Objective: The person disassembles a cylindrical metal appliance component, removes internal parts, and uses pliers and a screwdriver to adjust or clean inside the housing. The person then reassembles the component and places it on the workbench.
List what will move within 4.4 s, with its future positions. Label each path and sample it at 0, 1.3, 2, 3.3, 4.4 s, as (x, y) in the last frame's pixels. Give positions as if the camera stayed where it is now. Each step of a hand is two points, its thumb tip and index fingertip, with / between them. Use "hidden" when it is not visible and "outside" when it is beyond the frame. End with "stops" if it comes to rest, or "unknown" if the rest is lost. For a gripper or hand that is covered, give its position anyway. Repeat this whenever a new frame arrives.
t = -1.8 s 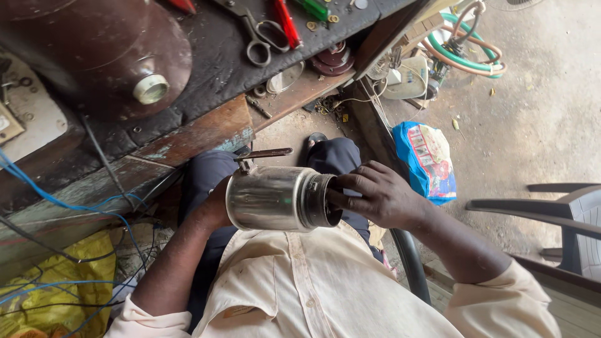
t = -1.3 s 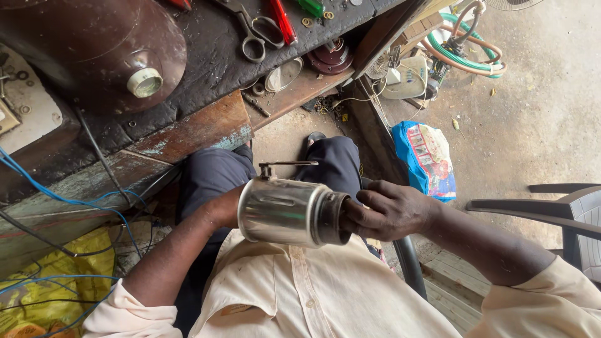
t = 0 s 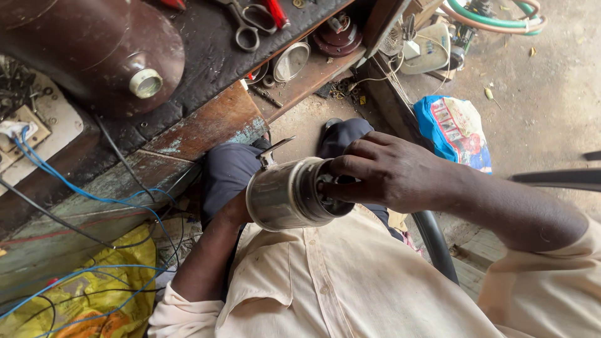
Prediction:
stainless steel mixer jar: (296, 193) (306, 192) hidden hidden (280, 188)
left hand: (291, 205)/(301, 175) (298, 215)/(304, 175) unknown
right hand: (358, 194)/(330, 189) (350, 194)/(360, 191) (334, 215)/(339, 169) (406, 17)/outside (322, 190)/(306, 176)

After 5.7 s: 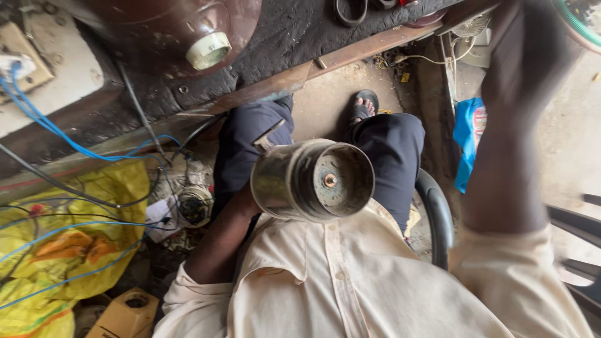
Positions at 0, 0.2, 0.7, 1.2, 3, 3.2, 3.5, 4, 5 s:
stainless steel mixer jar: (310, 181) (313, 185) (336, 210) (350, 190) hidden outside stops
steel locking pliers: hidden hidden hidden hidden (277, 166) (270, 160) (311, 141) (344, 189) (375, 169)
mixer blade with shaft: hidden hidden hidden hidden (276, 138) (266, 131) (280, 99) (313, 142) (352, 130)
left hand: (305, 191)/(298, 141) (306, 194)/(302, 143) (334, 221)/(338, 164) (331, 211)/(341, 157) (291, 176)/(300, 161) (293, 169)/(301, 153) (327, 138)/(324, 100) (330, 209)/(328, 130) (365, 184)/(388, 102)
right hand: (498, 15)/outside (391, 227)/(387, 129) (378, 272)/(392, 174) (402, 265)/(430, 152) unknown

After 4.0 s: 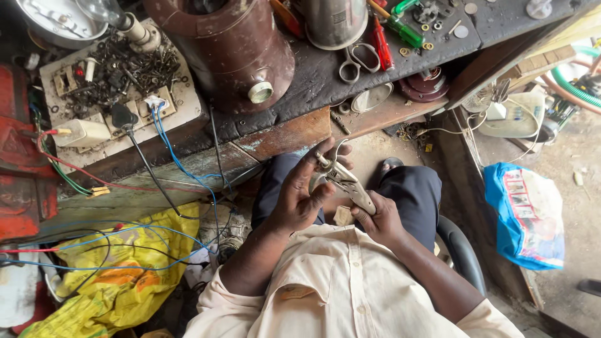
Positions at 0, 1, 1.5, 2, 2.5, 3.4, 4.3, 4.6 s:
stainless steel mixer jar: (333, 19) (333, 19) (333, 19) (333, 19) (333, 19) (333, 19) (333, 19) outside
steel locking pliers: (346, 184) (376, 186) (387, 176) (382, 182) (385, 170) (449, 25) (451, 19) (451, 19)
mixer blade with shaft: (327, 160) (361, 161) (375, 142) (365, 147) (372, 133) hidden outside outside
left hand: (332, 190)/(330, 141) (358, 177)/(360, 117) (374, 164)/(375, 128) (376, 160)/(374, 135) (384, 185)/(376, 152) (354, 194)/(351, 176) (353, 108)/(330, 67) (336, 12)/outside
right hand: (350, 209)/(357, 202) (367, 212)/(368, 198) (379, 210)/(381, 206) (367, 213)/(374, 204) (372, 208)/(376, 201) (453, 53)/(450, 52) outside outside

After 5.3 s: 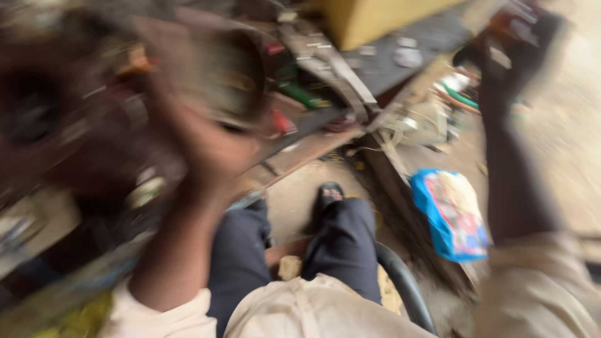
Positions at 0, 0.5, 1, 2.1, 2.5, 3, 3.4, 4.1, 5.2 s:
stainless steel mixer jar: (216, 80) (305, 221) (298, 223) (297, 224) (297, 225) (297, 225) (297, 226) (295, 225) (297, 214)
oil bottle with red nozzle: (507, 26) (410, 208) (355, 228) (349, 229) (349, 229) (349, 229) (347, 229) (345, 229) (345, 240)
left hand: (274, 118)/(164, 75) (337, 242)/(304, 196) (333, 246)/(299, 206) (336, 247)/(307, 205) (336, 248)/(305, 205) (336, 249)/(304, 206) (336, 250)/(306, 207) (334, 249)/(305, 206) (340, 244)/(302, 221)
right hand: (477, 39)/(503, 27) (404, 219)/(402, 193) (354, 240)/(344, 217) (350, 243)/(341, 220) (350, 242)/(341, 222) (354, 246)/(344, 222) (351, 244)/(340, 221) (350, 242)/(340, 222) (346, 247)/(346, 236)

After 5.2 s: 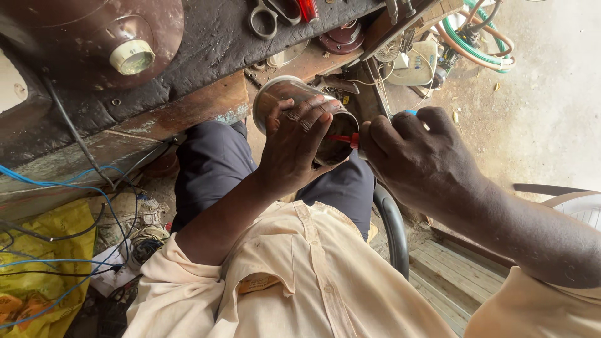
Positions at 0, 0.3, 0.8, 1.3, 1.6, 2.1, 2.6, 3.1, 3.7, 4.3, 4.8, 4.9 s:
stainless steel mixer jar: (305, 120) (305, 122) (308, 125) (311, 125) (309, 116) (309, 116) (309, 117) (311, 116) (308, 131) (308, 134) (304, 134) (300, 131)
oil bottle with red nozzle: (371, 143) (372, 140) (368, 140) (368, 142) (368, 143) (372, 137) (372, 139) (370, 142) (377, 137) (359, 143) (357, 140) (380, 129)
left hand: (350, 157)/(327, 114) (348, 159)/(326, 114) (349, 161)/(326, 114) (349, 164)/(319, 120) (350, 158)/(321, 127) (351, 157)/(322, 127) (350, 158)/(326, 127) (347, 158)/(328, 125) (338, 161)/(290, 105) (341, 166)/(301, 114) (335, 160)/(301, 106) (328, 157)/(289, 102)
right hand: (366, 154)/(370, 140) (374, 153)/(374, 137) (377, 149)/(368, 138) (370, 149)/(372, 139) (380, 156)/(370, 142) (377, 142)/(378, 140) (368, 148)/(375, 136) (377, 147)/(370, 140) (369, 154)/(376, 124) (362, 155)/(356, 140) (353, 159)/(350, 130) (368, 142)/(369, 109)

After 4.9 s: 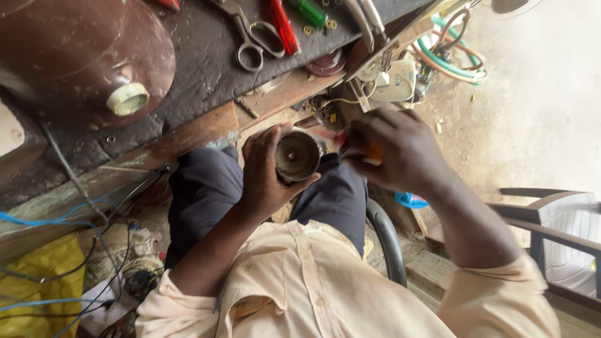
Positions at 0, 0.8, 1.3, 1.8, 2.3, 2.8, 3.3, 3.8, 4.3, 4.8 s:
stainless steel mixer jar: (289, 154) (288, 151) (286, 157) (286, 163) (283, 164) (278, 163) (286, 7) outside (226, 27) (255, 44)
steel locking pliers: (365, 19) (365, 19) (365, 19) (365, 19) outside outside (499, 80) (430, 178) (495, 153) (495, 149)
oil bottle with red nozzle: (364, 148) (411, 70) (414, 66) outside outside outside outside hidden hidden hidden
mixer blade with shaft: hidden hidden hidden hidden hidden hidden outside (313, 74) (347, 41) (335, 57)
left hand: (317, 177)/(277, 128) (314, 175)/(275, 126) (314, 180)/(280, 129) (311, 186)/(275, 135) (311, 187)/(273, 137) (308, 186)/(267, 132) outside outside outside outside
right hand: (354, 161)/(352, 131) (401, 67)/(422, 53) (407, 66)/(423, 48) outside (367, 41)/(388, 22) (358, 39)/(358, 27) (420, 145)/(429, 118) (403, 246)/(392, 216) (402, 199)/(380, 143) (403, 188)/(382, 148)

